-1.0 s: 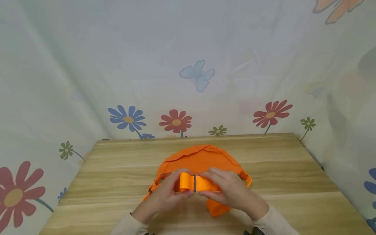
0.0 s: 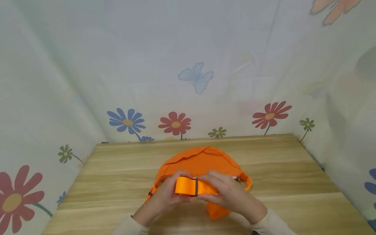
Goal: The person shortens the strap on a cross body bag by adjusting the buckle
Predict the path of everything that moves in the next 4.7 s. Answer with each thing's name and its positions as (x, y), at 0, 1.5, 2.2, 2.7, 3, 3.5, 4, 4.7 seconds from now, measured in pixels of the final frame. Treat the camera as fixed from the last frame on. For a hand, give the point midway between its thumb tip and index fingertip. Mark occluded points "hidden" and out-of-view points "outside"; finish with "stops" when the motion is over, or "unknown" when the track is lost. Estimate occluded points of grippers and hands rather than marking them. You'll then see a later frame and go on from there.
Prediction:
left hand: (190, 186) (190, 186) (178, 184) (172, 186) (165, 186) (170, 187) (194, 185) (192, 180)
right hand: (193, 187) (195, 187) (202, 182) (203, 183) (204, 182) (202, 182) (197, 183) (204, 181)

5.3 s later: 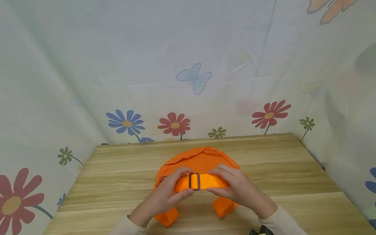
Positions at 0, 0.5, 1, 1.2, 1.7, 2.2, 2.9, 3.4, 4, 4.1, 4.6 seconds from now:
right hand: (203, 181) (201, 180) (199, 182) (197, 183) (202, 180) (201, 183) (199, 183) (197, 185) (194, 187) (194, 186) (200, 183)

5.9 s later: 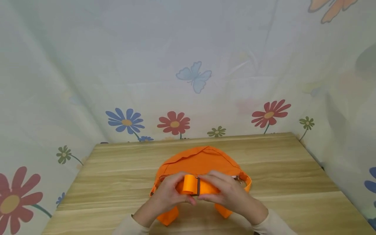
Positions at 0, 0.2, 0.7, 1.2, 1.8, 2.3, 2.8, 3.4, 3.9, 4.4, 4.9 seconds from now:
left hand: (192, 188) (193, 189) (192, 188) (191, 186) (184, 182) (181, 185) (177, 185) (179, 185) (196, 186) (193, 182) (191, 182)
right hand: (194, 187) (193, 187) (196, 187) (196, 186) (201, 182) (202, 182) (203, 182) (201, 182) (197, 184) (201, 183) (202, 184)

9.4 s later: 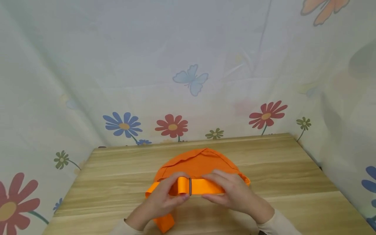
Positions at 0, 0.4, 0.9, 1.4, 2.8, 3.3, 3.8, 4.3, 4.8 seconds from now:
left hand: (186, 185) (183, 182) (187, 188) (189, 190) (171, 187) (166, 188) (193, 188) (189, 184) (189, 185)

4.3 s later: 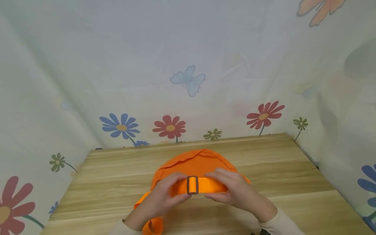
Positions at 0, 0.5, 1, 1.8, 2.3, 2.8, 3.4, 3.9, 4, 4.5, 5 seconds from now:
right hand: (200, 186) (201, 187) (201, 187) (196, 188) (197, 188) (198, 188) (195, 189) (191, 190) (192, 190) (198, 187) (198, 189)

